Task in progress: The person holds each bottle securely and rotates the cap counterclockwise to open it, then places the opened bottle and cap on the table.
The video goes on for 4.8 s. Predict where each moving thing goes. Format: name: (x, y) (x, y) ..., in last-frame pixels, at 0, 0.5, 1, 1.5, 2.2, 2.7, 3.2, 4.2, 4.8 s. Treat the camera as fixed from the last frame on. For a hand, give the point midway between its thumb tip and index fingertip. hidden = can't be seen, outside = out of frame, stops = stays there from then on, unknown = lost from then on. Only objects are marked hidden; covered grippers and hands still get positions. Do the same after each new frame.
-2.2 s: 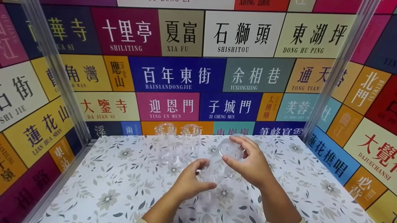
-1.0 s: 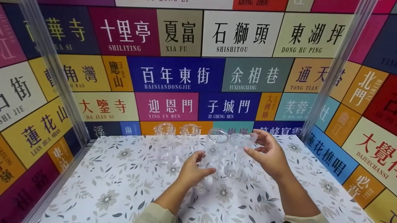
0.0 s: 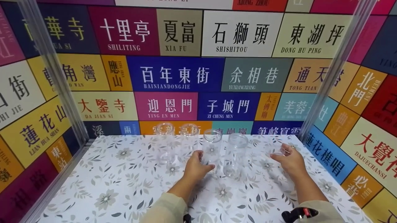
clear round screw cap: (279, 152) (281, 158) (278, 161) (279, 161) hidden hidden hidden hidden hidden
left hand: (212, 156) (211, 152) (209, 150) (208, 151) (207, 157) (221, 163) (230, 162) (235, 162) (230, 160)
right hand: (279, 146) (284, 154) (282, 158) (283, 156) (278, 145) (271, 140) (260, 137) (244, 137) (243, 135)

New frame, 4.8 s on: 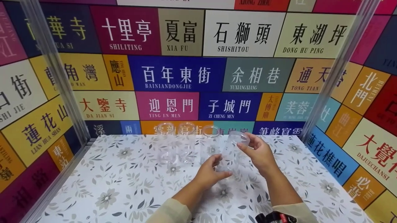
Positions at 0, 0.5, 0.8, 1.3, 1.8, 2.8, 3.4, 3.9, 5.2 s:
clear plastic bottle: (231, 157) (223, 156) (222, 155) (221, 156) (217, 158) (218, 162) stops
clear round screw cap: (240, 138) (235, 138) (236, 137) (237, 138) (235, 142) (239, 149) stops
left hand: (231, 160) (225, 159) (223, 158) (218, 159) (213, 161) (215, 165) stops
right hand: (244, 135) (242, 136) (243, 134) (242, 136) (240, 139) (239, 144) (241, 147) (241, 141) (242, 146)

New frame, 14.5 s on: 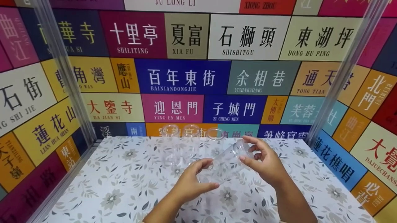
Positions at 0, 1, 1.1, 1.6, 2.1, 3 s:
clear plastic bottle: (221, 165) (226, 160) (228, 160) (235, 154) stops
clear round screw cap: (243, 149) (262, 149) (265, 150) (280, 161) (280, 172) (277, 180)
left hand: (221, 168) (226, 162) (229, 162) (239, 155) (239, 157) (235, 154)
right hand: (245, 144) (263, 144) (265, 145) (279, 154) (279, 167) (276, 176)

